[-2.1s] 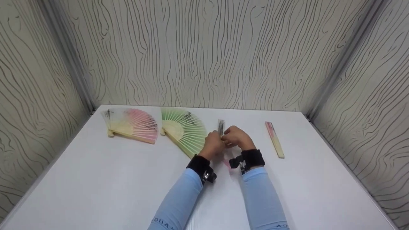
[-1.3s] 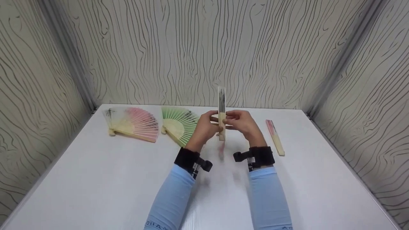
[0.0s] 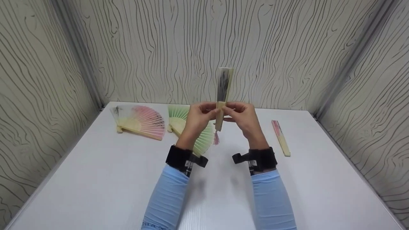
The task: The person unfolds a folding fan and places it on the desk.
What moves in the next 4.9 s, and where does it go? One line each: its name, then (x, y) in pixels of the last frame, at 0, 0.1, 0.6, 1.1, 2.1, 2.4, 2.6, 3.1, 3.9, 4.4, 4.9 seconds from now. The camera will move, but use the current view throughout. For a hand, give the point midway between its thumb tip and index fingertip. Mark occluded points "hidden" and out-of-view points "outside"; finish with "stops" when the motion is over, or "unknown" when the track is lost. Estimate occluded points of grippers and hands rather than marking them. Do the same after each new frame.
white floral folding fan with pink tassel: (222, 98) (222, 98) (222, 97) (221, 95) (221, 90) (221, 88) (220, 87) (215, 80) (223, 80) (234, 92) (247, 118)
left hand: (224, 112) (224, 113) (222, 113) (219, 113) (213, 110) (211, 108) (210, 107) (203, 106) (202, 108) (212, 109) (224, 122)
right hand: (227, 112) (227, 112) (228, 113) (230, 112) (239, 110) (240, 108) (240, 109) (242, 109) (256, 108) (267, 129) (265, 158)

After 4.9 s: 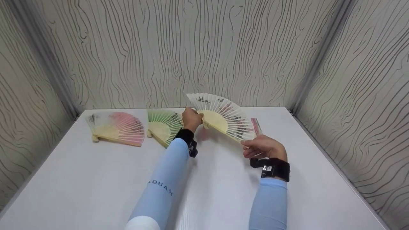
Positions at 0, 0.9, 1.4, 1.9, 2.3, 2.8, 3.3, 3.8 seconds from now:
white floral folding fan with pink tassel: (220, 116) (222, 127) stops
pink and white blossom folding fan: (258, 130) (258, 130) (258, 130) (258, 130) (258, 130) (258, 135) (258, 134) (251, 121)
left hand: (206, 121) (207, 128) (206, 126) (232, 116) (256, 143) (261, 144) (263, 145) (256, 134)
right hand: (247, 152) (243, 164) (245, 164) (281, 121) (268, 136) (265, 143) (265, 145) (255, 133)

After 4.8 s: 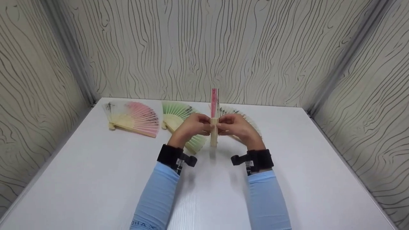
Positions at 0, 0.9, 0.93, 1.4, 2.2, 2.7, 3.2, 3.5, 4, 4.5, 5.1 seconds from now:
pink and white blossom folding fan: (215, 118) (215, 115) (215, 115) (215, 110) (215, 108) (214, 104) (214, 101) (214, 99) (212, 95) (209, 90) (210, 88)
left hand: (219, 131) (218, 128) (218, 128) (216, 127) (214, 125) (212, 122) (211, 121) (209, 119) (206, 116) (201, 112) (200, 113)
right hand: (221, 131) (221, 128) (221, 128) (223, 127) (226, 123) (229, 119) (231, 117) (233, 116) (237, 114) (237, 114) (245, 111)

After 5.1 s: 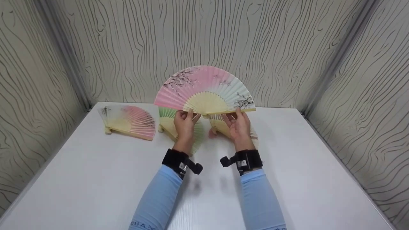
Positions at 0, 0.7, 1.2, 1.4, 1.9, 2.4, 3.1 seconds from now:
pink and white blossom folding fan: (205, 90) (222, 91) (271, 110) (278, 119) (281, 129) stops
left hand: (196, 115) (210, 109) (258, 118) (267, 125) (272, 131) (268, 129) (253, 125)
right hand: (241, 112) (266, 119) (303, 145) (311, 152) (312, 160) (311, 160) (308, 161)

